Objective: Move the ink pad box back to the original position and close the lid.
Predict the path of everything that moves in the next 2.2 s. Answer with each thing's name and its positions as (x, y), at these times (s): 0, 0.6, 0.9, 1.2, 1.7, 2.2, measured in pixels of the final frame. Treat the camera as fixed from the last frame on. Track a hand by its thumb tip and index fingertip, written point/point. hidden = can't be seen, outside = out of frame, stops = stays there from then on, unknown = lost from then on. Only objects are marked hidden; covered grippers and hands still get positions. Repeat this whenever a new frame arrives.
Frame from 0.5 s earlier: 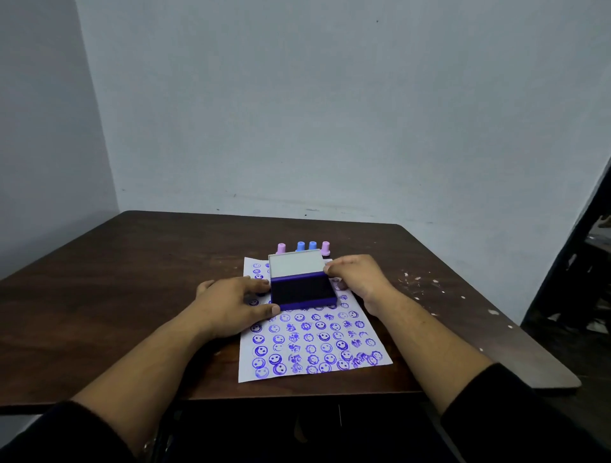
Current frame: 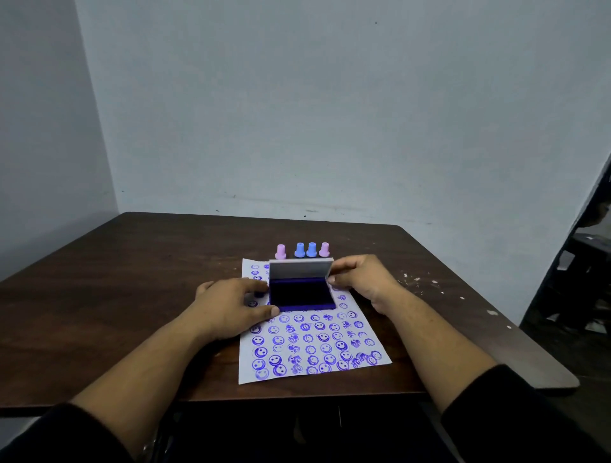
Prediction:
left hand: (277, 302)/(268, 280) (278, 300)/(271, 276) (278, 299)/(270, 276) (279, 300)/(271, 276) (280, 305)/(293, 281) (279, 305)/(293, 283)
right hand: (334, 287)/(327, 275) (320, 292)/(319, 283) (318, 301)/(316, 284) (318, 302)/(316, 285) (306, 303)/(298, 282) (303, 308)/(296, 276)

